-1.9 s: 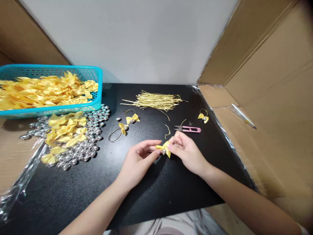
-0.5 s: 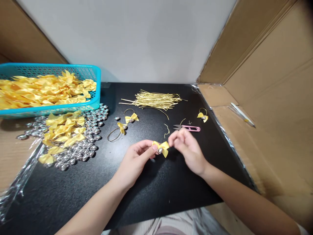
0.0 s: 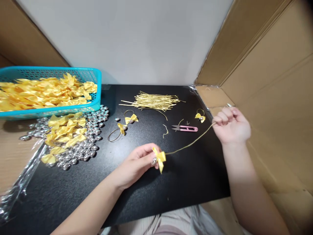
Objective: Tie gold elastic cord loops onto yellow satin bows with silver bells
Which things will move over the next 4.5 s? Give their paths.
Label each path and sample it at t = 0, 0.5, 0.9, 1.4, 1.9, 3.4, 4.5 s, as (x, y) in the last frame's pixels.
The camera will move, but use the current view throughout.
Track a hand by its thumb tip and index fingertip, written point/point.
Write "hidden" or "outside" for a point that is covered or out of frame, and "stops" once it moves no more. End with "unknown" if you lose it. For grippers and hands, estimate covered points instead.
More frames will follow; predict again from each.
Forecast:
yellow satin bow with silver bell: (158, 159) (156, 190) (159, 211) (158, 195) (160, 166) (161, 155) (154, 149)
thin gold elastic cord: (193, 142) (201, 150) hidden hidden hidden (183, 167) (171, 158)
left hand: (160, 154)/(159, 159) (167, 182)/(159, 191) (171, 185)/(165, 201) (165, 194)/(161, 191) (161, 165)/(163, 174) (158, 159)/(156, 161) (148, 132)/(139, 137)
right hand: (230, 105)/(236, 118) (216, 101)/(228, 105) (168, 197)/(181, 175) (162, 177)/(172, 157) (162, 162)/(172, 147) (163, 156)/(176, 147) (171, 136)/(173, 140)

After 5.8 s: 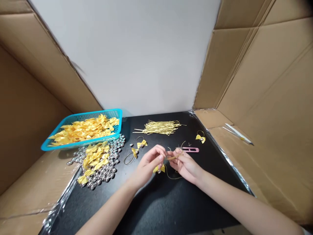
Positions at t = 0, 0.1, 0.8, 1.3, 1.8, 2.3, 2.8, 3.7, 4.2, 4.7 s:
gold twist tie: (172, 157) (171, 160) (165, 159) (164, 156) (165, 165) (167, 170) stops
left hand: (165, 155)/(164, 161) (163, 156)/(163, 162) (159, 157)/(161, 154) (157, 151)/(160, 149) (161, 160)/(157, 172) (165, 169)/(164, 180) (164, 166)/(161, 179) (165, 171)/(166, 180) stops
right hand: (173, 153)/(179, 155) (174, 152)/(179, 154) (172, 151)/(180, 153) (172, 155)/(181, 155) (170, 162)/(181, 160) (169, 168)/(180, 165) stops

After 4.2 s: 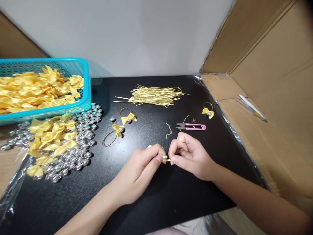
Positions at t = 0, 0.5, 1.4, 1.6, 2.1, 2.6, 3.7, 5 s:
gold twist tie: (166, 159) (166, 159) (165, 158) (166, 159) (165, 157) (162, 148) (162, 146) (146, 156)
pink thread snips: (192, 127) (192, 127) (192, 127) (192, 127) (192, 127) (192, 127) hidden (174, 153)
left hand: (162, 156)/(163, 169) (160, 156)/(164, 169) (161, 155)/(160, 172) (162, 155)/(162, 173) (163, 158)/(161, 173) (164, 150)/(162, 153) (162, 146)/(162, 148) (165, 154)/(163, 160)
right hand: (170, 159)/(187, 155) (169, 157)/(185, 153) (169, 158)/(185, 153) (169, 158)/(186, 154) (171, 156)/(185, 150) (166, 151)/(184, 149) (173, 146)/(194, 142) (169, 149)/(185, 153)

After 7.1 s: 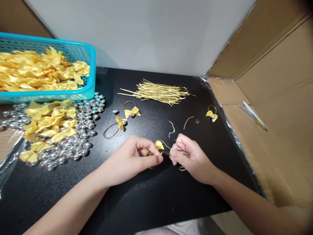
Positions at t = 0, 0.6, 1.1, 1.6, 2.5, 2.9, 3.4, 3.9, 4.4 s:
gold twist tie: (150, 154) (150, 155) (149, 161) (146, 156) (155, 154) (170, 151) (166, 143) (170, 144) (170, 152)
pink thread snips: (175, 154) (182, 150) (181, 135) (192, 123) (200, 127) stops
left hand: (165, 160)/(159, 167) (165, 160)/(159, 167) (163, 158)/(157, 164) (159, 150)/(153, 154) (164, 146)/(158, 152) (177, 155)/(170, 161) (173, 148)/(170, 152) (147, 139)/(142, 145) (164, 141)/(157, 155)
right hand: (168, 151)/(183, 153) (170, 148)/(185, 150) (174, 137)/(190, 140) (185, 124)/(196, 129) (207, 128)/(202, 142) (164, 166)/(191, 157) (165, 154)/(190, 153) (185, 139)/(196, 143) (192, 145)/(202, 148)

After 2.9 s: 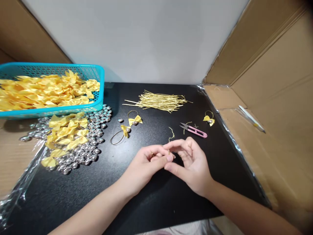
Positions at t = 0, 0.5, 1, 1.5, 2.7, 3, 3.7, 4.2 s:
gold twist tie: (169, 153) (165, 147) (168, 147) (168, 154) (169, 162) (169, 162) (167, 162) (144, 134)
left hand: (174, 157)/(169, 163) (171, 151)/(169, 155) (148, 143)/(144, 149) (163, 144)/(158, 157) (170, 158)/(169, 168) (170, 158)/(168, 169) (171, 164)/(168, 172) (145, 133)/(143, 139)
right hand: (164, 166)/(187, 159) (164, 156)/(187, 155) (181, 142)/(193, 146) (186, 146)/(198, 150) (174, 157)/(189, 158) (173, 157)/(189, 158) (172, 162)/(186, 161) (206, 135)/(210, 148)

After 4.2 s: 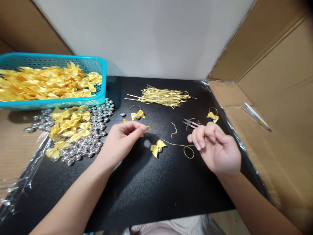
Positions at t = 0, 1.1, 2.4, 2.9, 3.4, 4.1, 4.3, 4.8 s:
thin gold elastic cord: (186, 148) hidden (182, 153) (182, 148) (177, 154) stops
gold twist tie: (147, 128) (163, 148) (165, 141) (165, 140) (167, 142) (167, 137) (169, 141) (171, 142)
left hand: (147, 128)/(146, 133) (169, 147)/(167, 155) (166, 140)/(165, 144) (169, 142)/(165, 145) (167, 141)/(165, 145) (168, 142)/(166, 146) (166, 141)/(168, 145) (166, 143)/(169, 147)
right hand: (211, 130)/(215, 143) (171, 151)/(179, 162) (176, 144)/(194, 141) (169, 145)/(188, 146) (171, 143)/(189, 144) stops

